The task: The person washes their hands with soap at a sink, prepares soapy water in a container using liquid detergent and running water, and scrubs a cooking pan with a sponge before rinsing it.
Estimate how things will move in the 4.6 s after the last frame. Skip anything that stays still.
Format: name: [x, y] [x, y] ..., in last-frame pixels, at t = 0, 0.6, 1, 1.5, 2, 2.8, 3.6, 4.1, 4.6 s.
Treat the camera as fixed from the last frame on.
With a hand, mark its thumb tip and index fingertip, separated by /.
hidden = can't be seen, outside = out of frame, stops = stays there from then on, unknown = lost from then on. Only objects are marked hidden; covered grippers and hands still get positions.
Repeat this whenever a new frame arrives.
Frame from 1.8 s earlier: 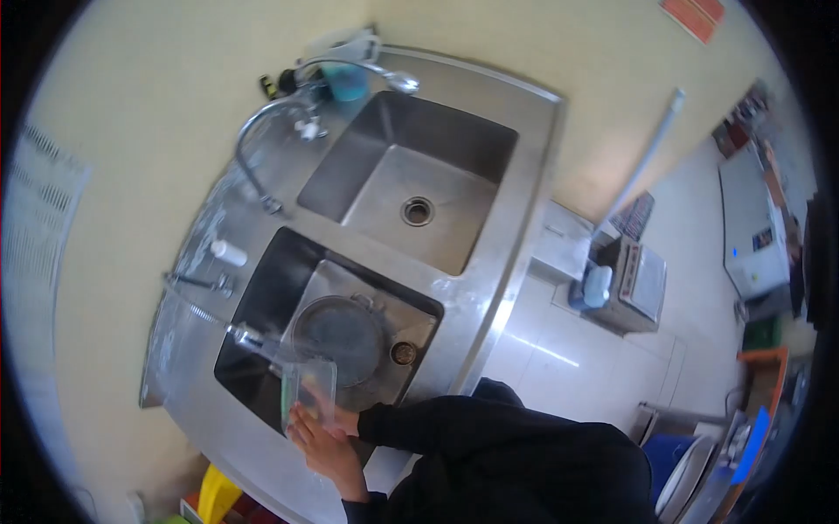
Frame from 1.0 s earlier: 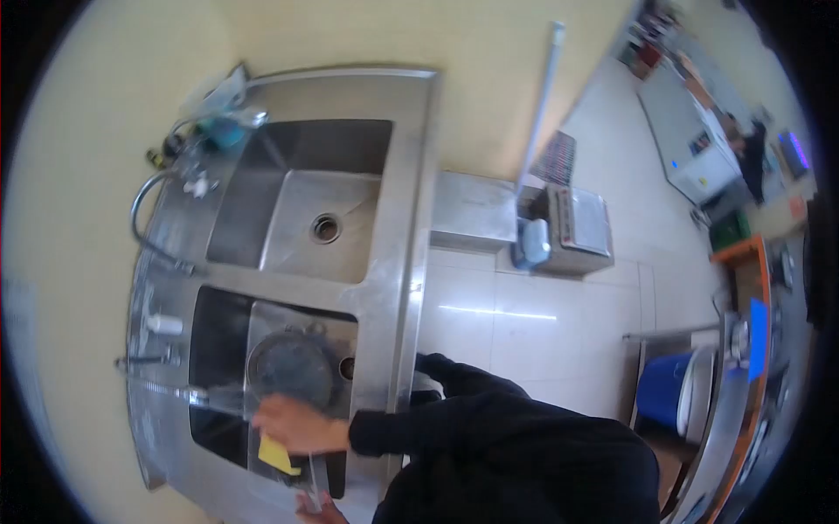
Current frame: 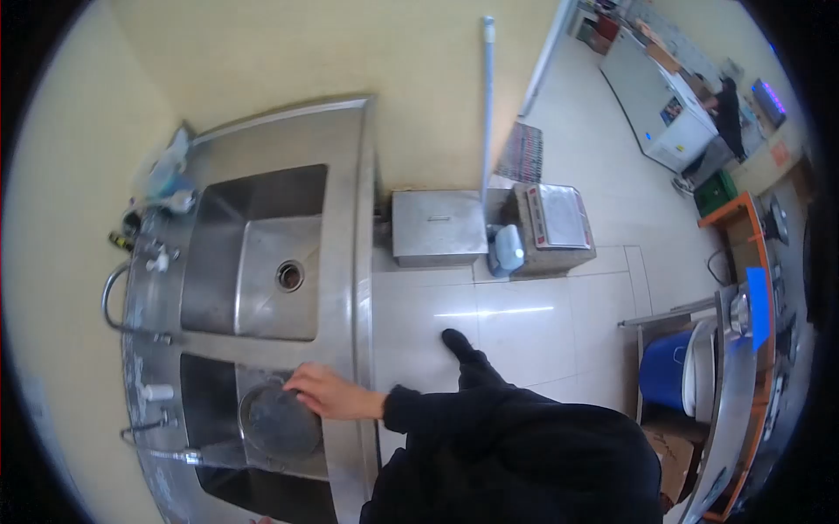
blue detergent jug: [506, 249] [506, 249] [507, 250] [502, 266] [491, 260] outside outside [296, 522] [303, 516]
white jug cap: hidden hidden hidden [491, 260] [464, 264] outside outside outside outside
left hand: [282, 500]/[270, 499] [453, 348]/[446, 353] [453, 365]/[447, 374] [458, 368]/[454, 369] [447, 431]/[442, 431] outside outside outside outside
right hand: [320, 379]/[309, 368] [512, 247]/[512, 246] [514, 255]/[513, 250] [503, 265]/[509, 263] [500, 266]/[493, 250] outside outside outside outside/[264, 514]

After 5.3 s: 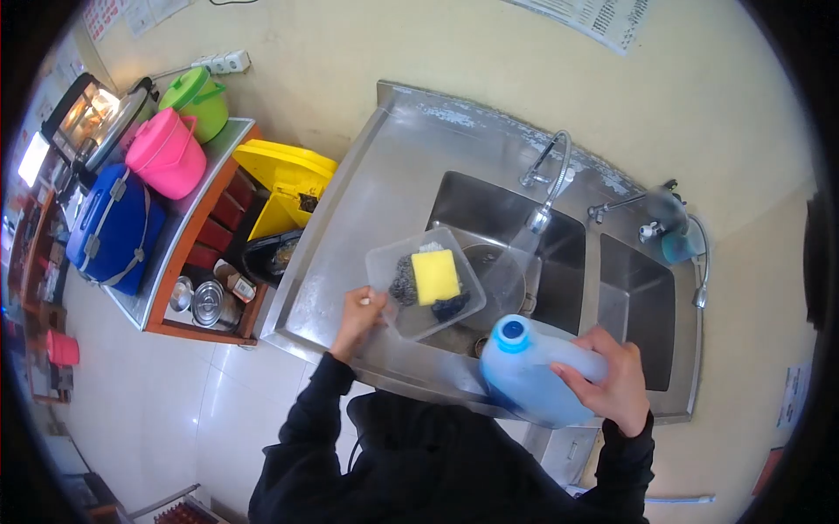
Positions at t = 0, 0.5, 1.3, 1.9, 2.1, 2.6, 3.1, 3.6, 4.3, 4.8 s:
clear plastic container: [425, 283] [410, 249] [382, 258] [409, 271] [424, 280] [400, 287] [370, 283] stops
blue detergent jug: [543, 375] [493, 357] [475, 358] [496, 366] [506, 367] [559, 374] [554, 386] [577, 411] [557, 411] [552, 402]
white jug cap: [366, 301] [363, 291] [342, 300] [358, 305] [367, 310] hidden hidden hidden [569, 380] [556, 353]
yellow sponge: [435, 276] [416, 237] [389, 249] [421, 259] [438, 268] [408, 277] [377, 277] stops
left hand: [384, 295]/[380, 305] [381, 284]/[374, 294] [357, 292]/[356, 299] [374, 299]/[376, 303] [386, 305]/[387, 309] [357, 311]/[359, 316] [334, 296]/[329, 305] [593, 381]/[587, 348] [563, 405]/[583, 373] [551, 396]/[570, 344]
right hand: [558, 368]/[579, 350] [460, 300]/[477, 281] [412, 299]/[424, 283] [456, 314]/[467, 295] [500, 328]/[514, 311] [600, 349]/[616, 347] [597, 380]/[616, 375] [601, 386]/[617, 385] [612, 382]/[619, 379] [605, 384]/[618, 378]

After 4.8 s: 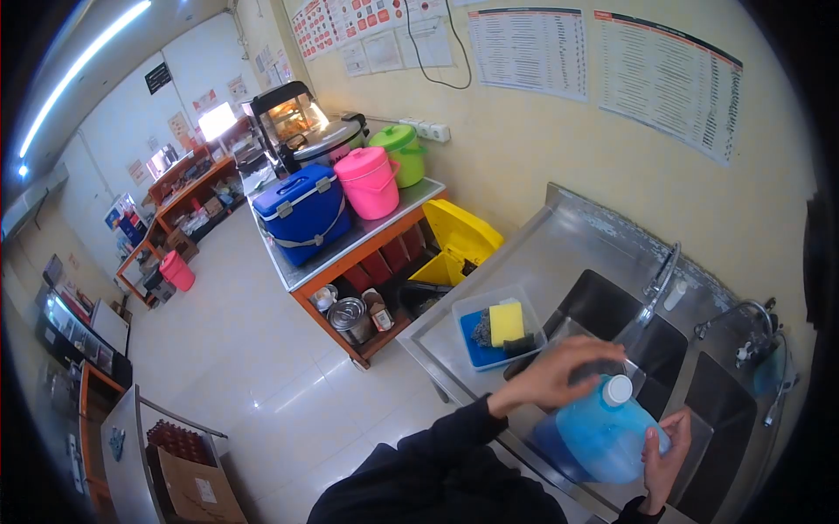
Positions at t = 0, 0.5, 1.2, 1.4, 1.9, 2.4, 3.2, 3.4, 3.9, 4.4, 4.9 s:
clear plastic container: [498, 327] [498, 327] [498, 327] [500, 327] [500, 339] [536, 339] [605, 364] [616, 355] [613, 340] [623, 351] [611, 350]
blue detergent jug: [603, 435] [601, 439] [584, 429] [580, 427] [579, 425] [594, 443] outside outside outside outside outside
white jug cap: [619, 389] [617, 396] [610, 411] [607, 418] [613, 425] [634, 440] outside outside outside outside outside
yellow sponge: [506, 324] [506, 324] [506, 324] [507, 325] [508, 334] [539, 333] [601, 351] [610, 341] [603, 326] [612, 340] [605, 340]
left hand: [603, 403]/[625, 361] [610, 414]/[630, 376] [522, 302]/[521, 282] [499, 302]/[497, 290] [489, 306]/[482, 305] [505, 320]/[508, 300] [576, 355]/[582, 338] [588, 353]/[587, 337] [585, 338]/[583, 333] [595, 355]/[596, 346] [584, 352]/[584, 334]
right hand: [651, 428]/[663, 429] [630, 441]/[653, 419] [614, 443]/[633, 424] [608, 446]/[627, 425] [607, 446]/[629, 432] [622, 468]/[644, 439] outside outside outside outside unknown

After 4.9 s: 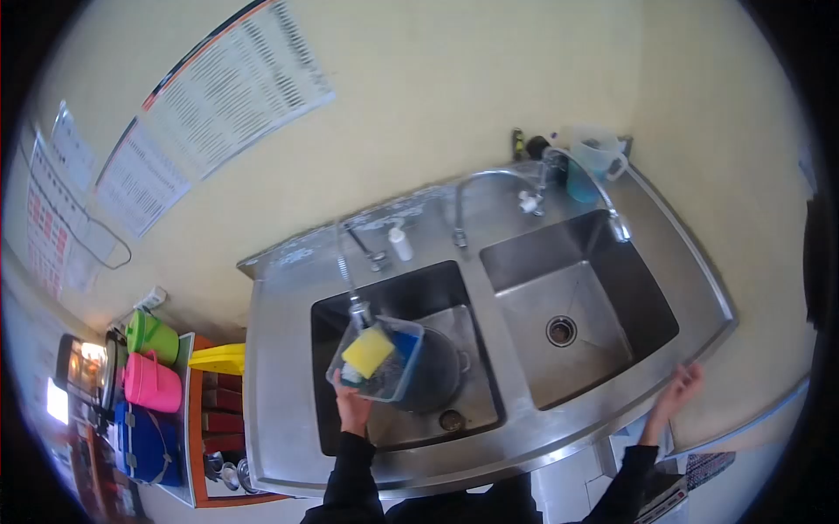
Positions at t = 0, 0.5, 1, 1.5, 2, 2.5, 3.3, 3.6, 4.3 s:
clear plastic container: [376, 358] [358, 367] [355, 362] [357, 356] [358, 356] [358, 355] [355, 355] [358, 355] [366, 369]
yellow sponge: [368, 351] [351, 359] [349, 356] [350, 350] [350, 350] [351, 349] [349, 348] [351, 347] [359, 361]
left hand: [352, 386]/[345, 366] [327, 396]/[319, 367] [331, 387]/[321, 365] [334, 382]/[323, 360] [336, 383]/[325, 360] [334, 382]/[323, 359] [333, 381]/[323, 359] [336, 379]/[325, 357] [342, 391]/[334, 369]
right hand: [678, 370]/[689, 366] [399, 334]/[397, 348] [391, 328]/[389, 341] [390, 321]/[391, 334] [390, 321]/[390, 333] [393, 321]/[391, 332] [390, 321]/[390, 333] [393, 320]/[392, 332] [403, 340]/[400, 349]

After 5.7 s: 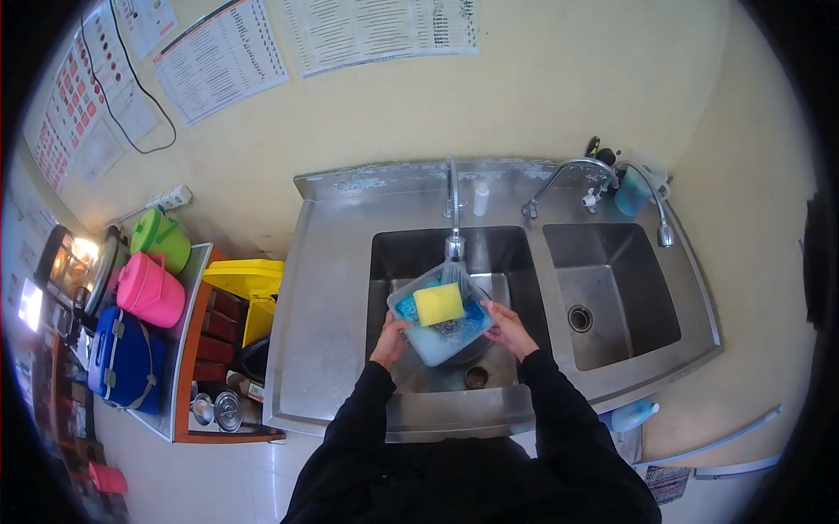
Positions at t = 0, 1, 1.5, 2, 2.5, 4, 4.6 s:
clear plastic container: [442, 313] [431, 283] [453, 275] [472, 290] [476, 300] [451, 318] [440, 313]
yellow sponge: [438, 304] [427, 274] [448, 270] [469, 281] [471, 290] [447, 308] [435, 303]
left hand: [409, 326]/[403, 305] [404, 298]/[396, 283] [425, 288]/[417, 274] [446, 302]/[436, 285] [447, 311]/[439, 292] [421, 333]/[414, 311] [411, 327]/[401, 306]
right hand: [492, 304]/[482, 305] [481, 264]/[471, 273] [502, 257]/[491, 266] [526, 274]/[512, 283] [529, 287]/[515, 294] [505, 307]/[495, 310] [491, 299]/[481, 302]

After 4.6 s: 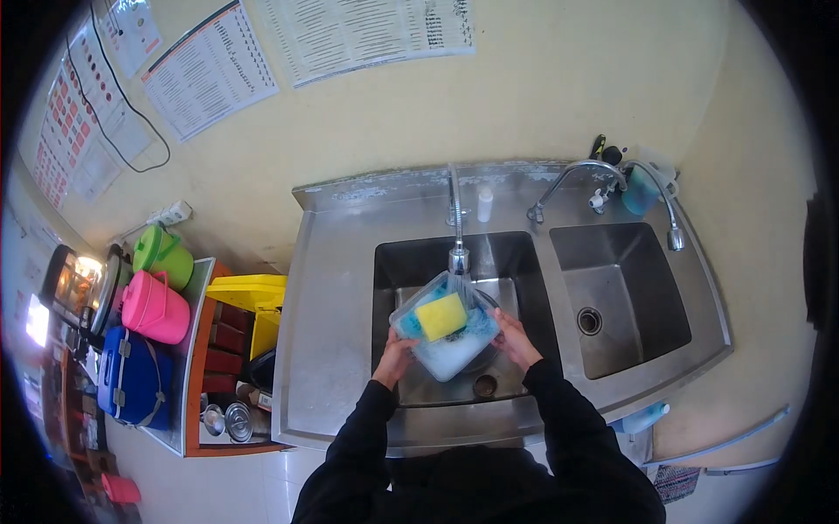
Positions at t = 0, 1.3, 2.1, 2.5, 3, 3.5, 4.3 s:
clear plastic container: [446, 326] [437, 297] [461, 294] [472, 307] [421, 307] [373, 262] [362, 224]
yellow sponge: [440, 317] [431, 289] [458, 287] [469, 298] [418, 296] [372, 252] [378, 221]
left hand: [416, 342]/[406, 320] [411, 315]/[400, 300] [433, 311]/[424, 295] [443, 323]/[434, 303] [386, 315]/[378, 298] [340, 259]/[343, 256] [371, 230]/[363, 218]
right hand: [498, 311]/[487, 314] [486, 276]/[476, 283] [513, 276]/[501, 281] [524, 293]/[514, 297] [471, 305]/[463, 304] [408, 274]/[405, 272] [378, 246]/[390, 245]

